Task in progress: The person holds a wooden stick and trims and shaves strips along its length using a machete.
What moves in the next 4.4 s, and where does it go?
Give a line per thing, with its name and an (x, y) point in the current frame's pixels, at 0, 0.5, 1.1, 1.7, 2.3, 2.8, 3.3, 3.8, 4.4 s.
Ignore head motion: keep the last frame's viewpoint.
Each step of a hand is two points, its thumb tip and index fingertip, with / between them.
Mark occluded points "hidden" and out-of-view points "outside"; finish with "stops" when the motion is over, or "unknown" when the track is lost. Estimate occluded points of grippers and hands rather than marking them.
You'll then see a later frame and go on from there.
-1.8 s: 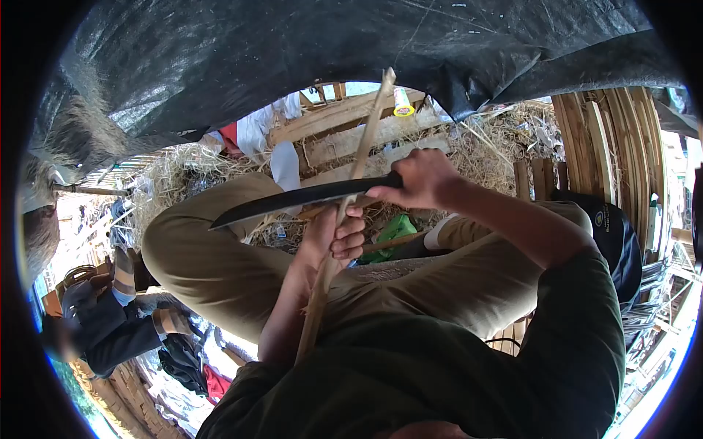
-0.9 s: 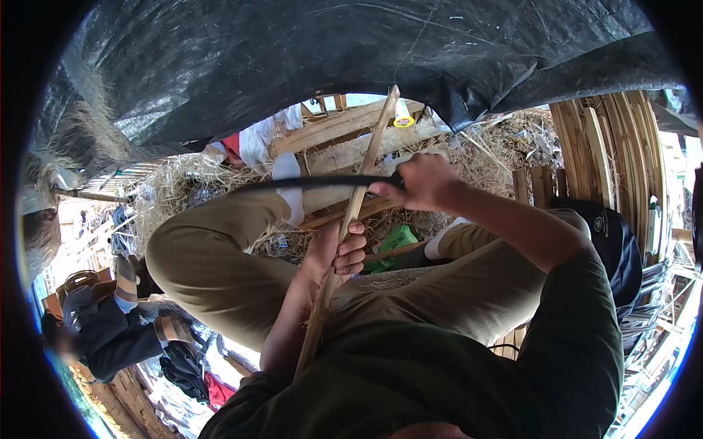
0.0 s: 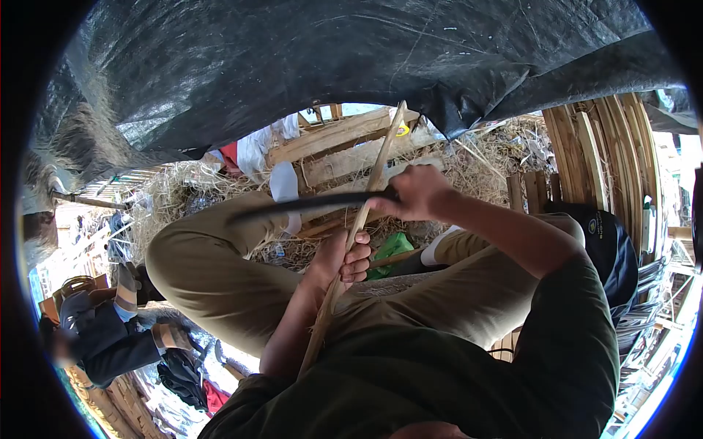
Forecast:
long wooden stick: (354, 235) (346, 233) (343, 232) (357, 227) (352, 232) (348, 241) (348, 258) (336, 262) (319, 267)
dark-bladed machete: (327, 200) (331, 182) (366, 138) (397, 130) (364, 170) (392, 110) (400, 120) (390, 175) (410, 209)
left hand: (358, 231)/(360, 240) (349, 229)/(351, 239) (343, 230)/(345, 243) (355, 235)/(356, 248) (348, 237)/(351, 249) (347, 246)/(350, 258) (346, 261)/(348, 273) (336, 265)/(338, 280) (316, 248)/(330, 272)
right hand: (375, 197)/(417, 194) (381, 192)/(416, 188) (401, 150)/(433, 156) (421, 149)/(447, 152) (411, 169)/(429, 157) (426, 135)/(453, 135) (427, 141)/(451, 143) (424, 179)/(453, 169) (455, 203)/(485, 191)

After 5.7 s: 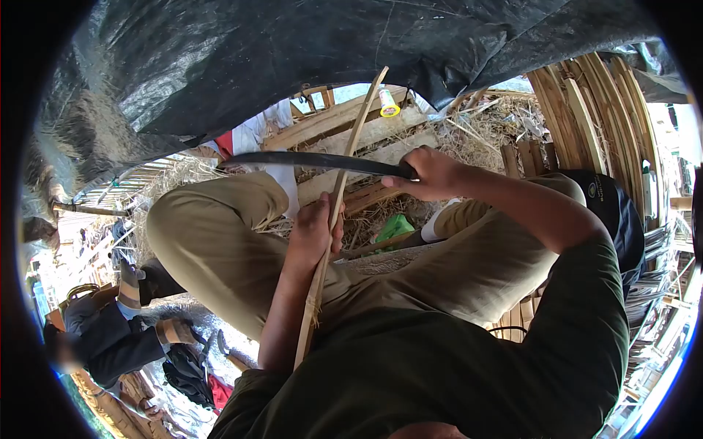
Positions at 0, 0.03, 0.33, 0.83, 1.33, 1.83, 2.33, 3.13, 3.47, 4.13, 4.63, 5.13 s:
long wooden stick: (333, 213) (334, 211) (343, 206) (331, 193) (339, 191) (344, 189) (349, 193) (332, 190) (338, 189) (346, 189) (326, 181) (329, 186)
dark-bladed machete: (332, 161) (330, 158) (320, 176) (324, 175) (322, 155) (327, 166) (341, 155) (334, 142) (340, 133) (357, 110) (339, 132) (344, 117)
left hand: (325, 193)/(341, 212) (325, 192)/(342, 211) (333, 188)/(347, 207) (329, 186)/(337, 196) (337, 184)/(343, 196) (346, 188)/(350, 200) (348, 196)/(350, 210) (331, 193)/(333, 199) (339, 194)/(341, 200) (344, 196)/(346, 199) (323, 186)/(326, 185) (329, 190)/(332, 192)
right hand: (386, 182)/(412, 172) (385, 179)/(412, 174) (375, 185)/(411, 191) (377, 172)/(401, 163) (370, 160)/(407, 157) (375, 161)/(405, 149) (391, 144)/(417, 136) (380, 144)/(411, 144) (379, 140)/(412, 139) (383, 123)/(419, 138) (384, 136)/(407, 125) (381, 126)/(417, 131)

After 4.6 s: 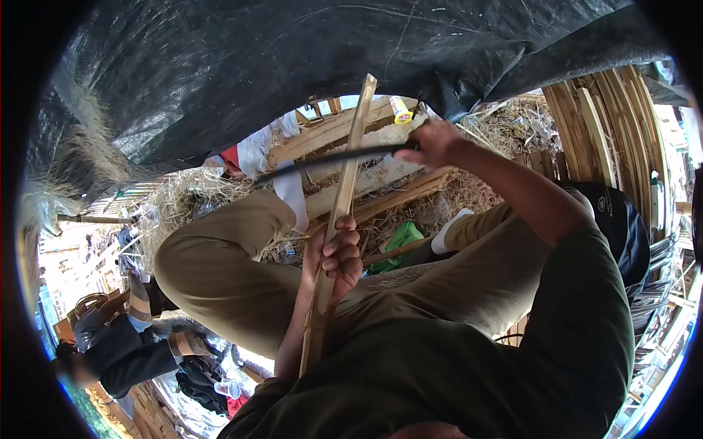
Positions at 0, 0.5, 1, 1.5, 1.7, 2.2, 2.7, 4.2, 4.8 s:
long wooden stick: (339, 217) (343, 224) (352, 226) (345, 225) (345, 228) (346, 228) (347, 233) (351, 227) (357, 224)
dark-bladed machete: (349, 155) (354, 140) (356, 130) (374, 98) (341, 180) (338, 174) (356, 144) (375, 111) (345, 148)
left hand: (336, 221)/(339, 223) (343, 226)/(347, 231) (350, 231)/(354, 236) (344, 232)/(346, 239) (345, 232)/(346, 238) (344, 233)/(346, 238) (346, 231)/(350, 244) (351, 232)/(355, 237) (356, 232)/(358, 239)
right hand: (396, 160)/(420, 145) (394, 152)/(430, 154) (401, 145)/(424, 137) (413, 127)/(443, 133) (398, 174)/(421, 155) (394, 172)/(422, 157) (400, 155)/(435, 150) (412, 127)/(443, 129) (392, 156)/(426, 148)

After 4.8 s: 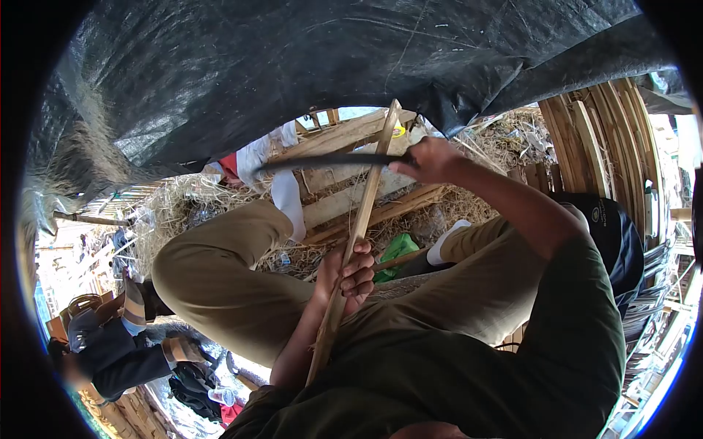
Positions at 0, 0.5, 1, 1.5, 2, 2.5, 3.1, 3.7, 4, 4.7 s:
long wooden stick: (358, 234) (356, 237) (363, 241) (365, 292) (368, 308) (335, 239) (355, 206) (370, 199) (367, 188) (365, 195)
dark-bladed machete: (346, 159) (399, 98) (431, 121) (465, 166) (457, 181) (484, 132) (358, 146) (348, 174) (370, 125) (381, 111)
left hand: (357, 242)/(359, 249) (354, 247)/(356, 256) (372, 232)/(376, 244) (388, 257)/(395, 258) (399, 244)/(407, 259) (355, 174)/(365, 189) (367, 175)/(380, 176) (380, 174)/(389, 180) (372, 170)/(379, 179) (368, 178)/(377, 190)
right hand: (392, 168)/(425, 161) (426, 130)/(440, 126) (473, 143)/(483, 143) (524, 185)/(524, 174) (540, 193)/(539, 180) (559, 191)/(558, 178) (427, 188)/(434, 184) (409, 178)/(433, 180) (421, 143)/(445, 157) (425, 134)/(450, 138)

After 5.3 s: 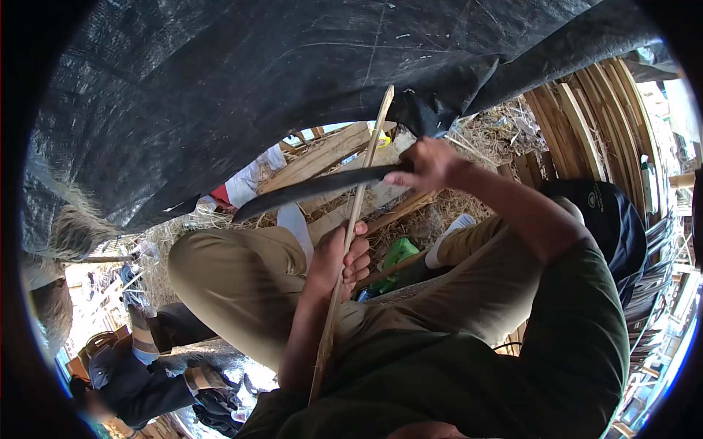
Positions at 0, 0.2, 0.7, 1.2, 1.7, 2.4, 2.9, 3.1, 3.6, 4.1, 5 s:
long wooden stick: (349, 237) (348, 237) (352, 241) (344, 231) (341, 237) (342, 233) (338, 243) (334, 237) (346, 243) (350, 249) (330, 251)
dark-bladed machete: (332, 182) (359, 106) (339, 173) (328, 178) (354, 153) (332, 171) (347, 121) (337, 152) (361, 142) (365, 111) (355, 132)
left hand: (354, 223)/(362, 233) (351, 224)/(360, 233) (350, 222)/(363, 233) (351, 222)/(357, 226) (349, 227)/(354, 230) (346, 228)/(350, 232) (344, 234)/(348, 237) (340, 228)/(344, 234) (351, 237)/(355, 241) (356, 237)/(359, 245) (336, 247)/(338, 252)
right hand: (388, 181)/(416, 168) (403, 132)/(432, 142) (379, 181)/(419, 185) (385, 179)/(422, 183) (394, 161)/(426, 164) (390, 171)/(417, 167) (397, 136)/(430, 149) (385, 166)/(419, 164) (400, 152)/(430, 149) (408, 129)/(436, 138) (406, 150)/(428, 147)

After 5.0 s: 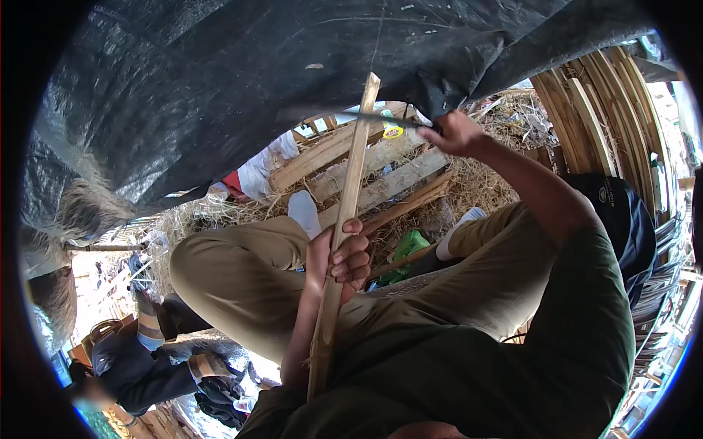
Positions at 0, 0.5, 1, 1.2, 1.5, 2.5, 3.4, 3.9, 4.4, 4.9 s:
long wooden stick: (342, 228) (340, 246) (353, 258) (353, 259) (352, 254) (361, 234) (356, 232) (357, 235) (359, 241) (366, 237)
dark-bladed machete: (368, 117) (393, 102) (385, 128) (387, 122) (378, 122) (357, 129) (362, 112) (363, 127) (373, 117) (357, 143)
left hand: (347, 225)/(349, 228) (343, 224)/(351, 236) (359, 225)/(366, 239) (358, 226)/(366, 240) (350, 221)/(364, 238) (368, 221)/(371, 233) (358, 221)/(364, 236) (355, 219)/(366, 236) (350, 222)/(364, 240) (359, 223)/(373, 239)
right hand: (419, 135)/(440, 133) (433, 127)/(455, 122) (440, 155)/(444, 136) (434, 140)/(448, 130) (418, 139)/(442, 137) (399, 145)/(413, 146) (404, 133)/(417, 136) (401, 151)/(412, 150) (404, 129)/(421, 139) (398, 169)/(403, 163)

